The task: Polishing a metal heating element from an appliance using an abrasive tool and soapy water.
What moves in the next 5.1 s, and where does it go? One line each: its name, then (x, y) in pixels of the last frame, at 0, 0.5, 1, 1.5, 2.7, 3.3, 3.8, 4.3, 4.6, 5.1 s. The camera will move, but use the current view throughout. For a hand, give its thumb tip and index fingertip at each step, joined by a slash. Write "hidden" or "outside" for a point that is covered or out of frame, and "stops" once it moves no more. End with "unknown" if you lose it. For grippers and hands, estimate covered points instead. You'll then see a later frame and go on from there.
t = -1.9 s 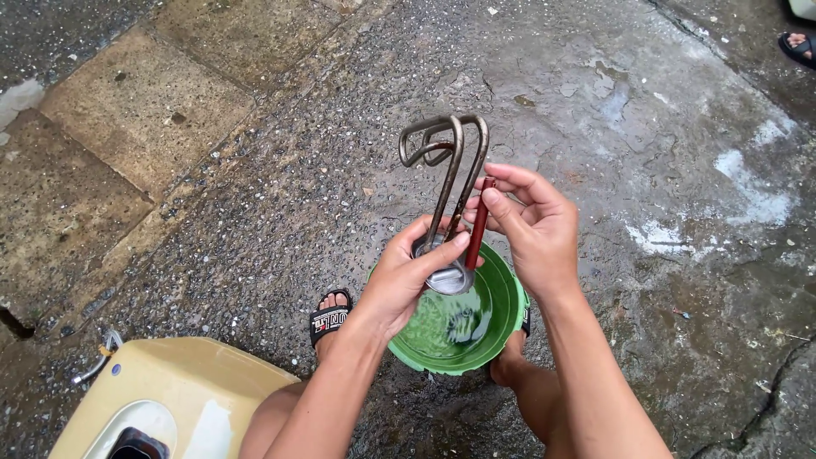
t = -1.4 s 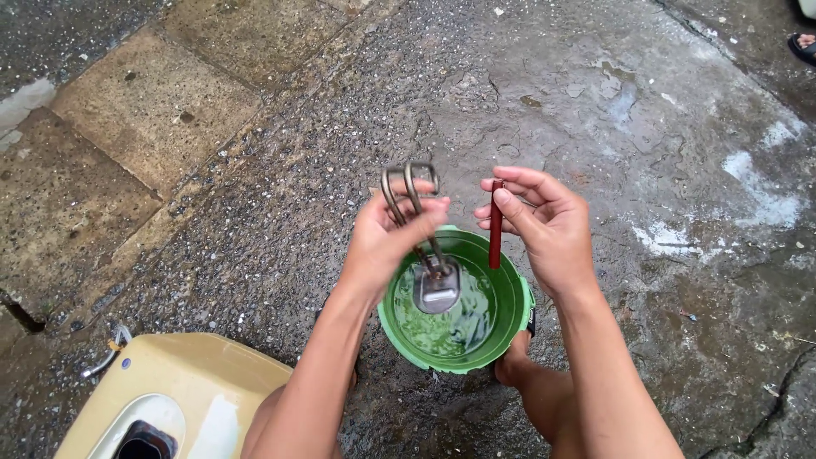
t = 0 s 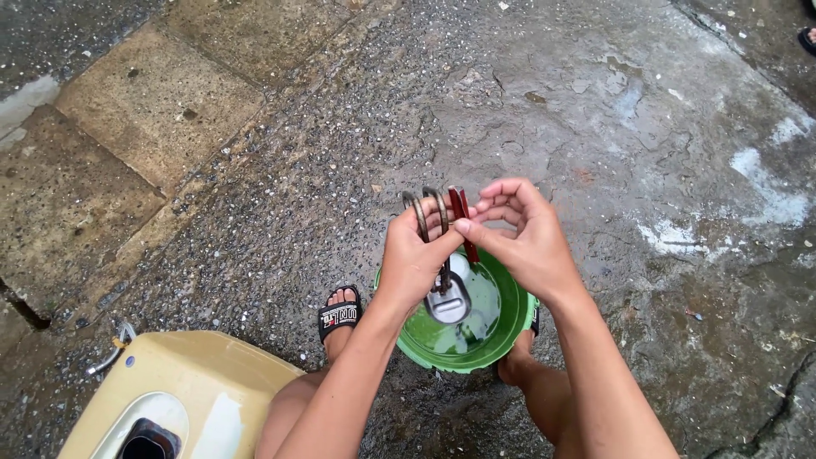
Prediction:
metal heating element: (436, 255) (426, 245) (426, 245) (431, 237) (423, 237) (419, 234) (411, 239) (388, 235) (397, 237) (439, 240)
dark red abrasive stick: (464, 226) (443, 201) (449, 205) (444, 198) (444, 204) (450, 209) (431, 200) (395, 192) (407, 193) (467, 216)
left hand: (471, 223)/(463, 203) (454, 201)/(440, 193) (452, 203)/(441, 183) (454, 201)/(435, 184) (432, 191)/(422, 188) (440, 193)/(431, 189) (410, 183)/(409, 179) (372, 175)/(374, 170) (384, 181)/(391, 168) (453, 203)/(453, 189)
right hand: (462, 227)/(482, 194) (465, 239)/(467, 218) (474, 210)/(465, 204) (465, 209)/(463, 198) (477, 196)/(455, 216) (465, 208)/(461, 202) (487, 198)/(484, 200) (536, 194)/(523, 194) (622, 210)/(627, 210) (692, 253)/(679, 270)

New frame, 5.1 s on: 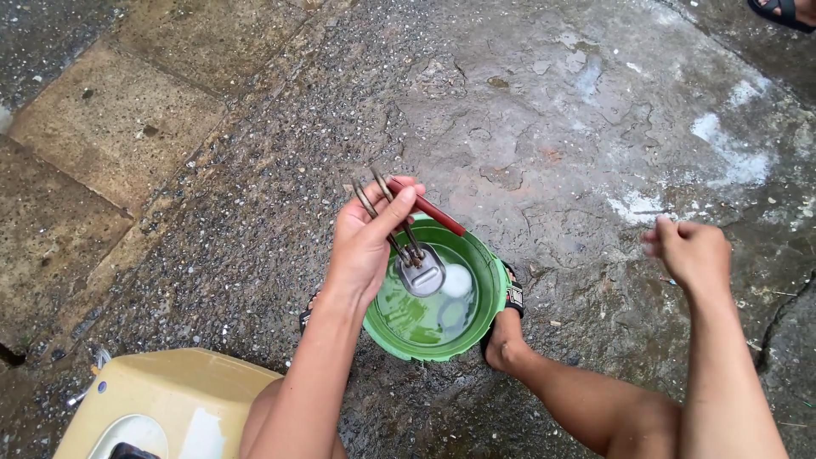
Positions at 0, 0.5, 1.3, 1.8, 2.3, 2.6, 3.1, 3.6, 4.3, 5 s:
metal heating element: (402, 235) (406, 235) (419, 199) (412, 216) (390, 205) (397, 210) (397, 224) (392, 228) (384, 236) (390, 225)
dark red abrasive stick: (427, 208) (431, 205) (469, 182) (459, 195) (417, 220) (405, 203) hidden hidden hidden hidden
left hand: (411, 197)/(411, 182) (441, 215)/(438, 191) (428, 248)/(420, 231) (398, 174)/(416, 162) (361, 150)/(383, 162) (375, 158)/(391, 173) (374, 168)/(396, 175) (369, 169)/(401, 179) (361, 175)/(396, 180) (344, 167)/(385, 164)
right hand: (663, 223)/(652, 241) (448, 231)/(437, 176) (433, 184)/(433, 183) (425, 195)/(415, 178) (420, 233)/(403, 197) (418, 212)/(399, 194) (413, 208)/(395, 197) (409, 203)/(396, 213) (403, 217)/(381, 200) (390, 260)/(370, 249)

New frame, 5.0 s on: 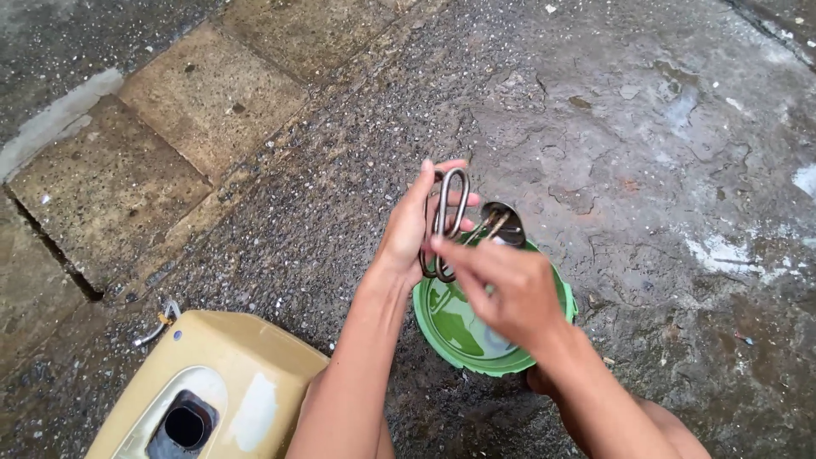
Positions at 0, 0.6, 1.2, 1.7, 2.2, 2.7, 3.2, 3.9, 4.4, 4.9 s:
metal heating element: (456, 224) (449, 228) (432, 214) (434, 211) (442, 219) (434, 207) (461, 222) (473, 233) stops
dark red abrasive stick: hidden hidden hidden hidden hidden hidden (525, 232) (525, 229) (518, 236) (523, 215)
left hand: (423, 162)/(459, 163) (427, 169)/(460, 165) (447, 162)/(447, 163) (459, 162)/(456, 163) (453, 162)/(458, 169) (501, 184)/(488, 167) (448, 171)/(482, 198) (460, 177)/(489, 207) (456, 169)/(484, 198) (451, 166)/(486, 194)
right hand: (458, 258)/(440, 245) (461, 233)/(447, 226) (474, 226)/(460, 220) (474, 245)/(458, 238) (480, 247)/(463, 240) (502, 223)/(487, 222) (518, 227)/(507, 205) (507, 220)/(495, 200) (500, 223)/(485, 206) (503, 205)/(489, 182)

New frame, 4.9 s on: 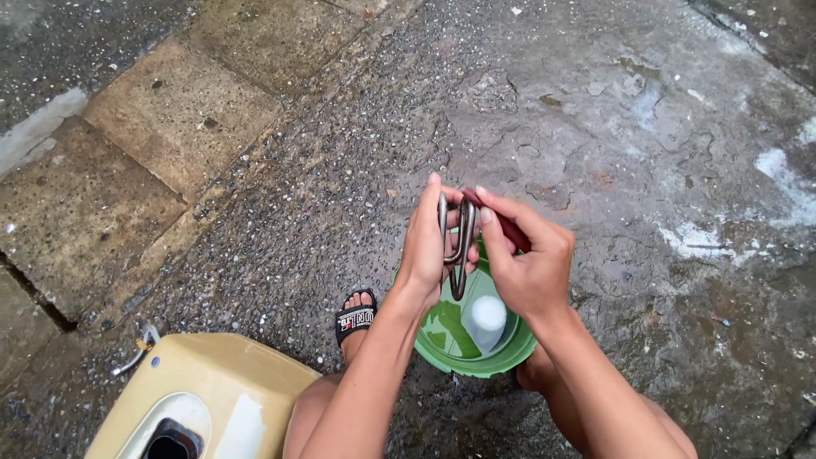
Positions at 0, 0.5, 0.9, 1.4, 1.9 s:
metal heating element: (456, 238) (445, 238) (435, 221) stops
dark red abrasive stick: (500, 222) (528, 200) (491, 220) (482, 232) (481, 226)
left hand: (429, 177)/(464, 203) (482, 229)/(454, 206) (459, 230)/(437, 193) (455, 226)/(438, 202) (457, 224)/(443, 203)
right hand: (481, 213)/(466, 192) (531, 202)/(514, 185) (490, 223)/(477, 202) (464, 218)/(444, 194) (465, 219)/(452, 189)

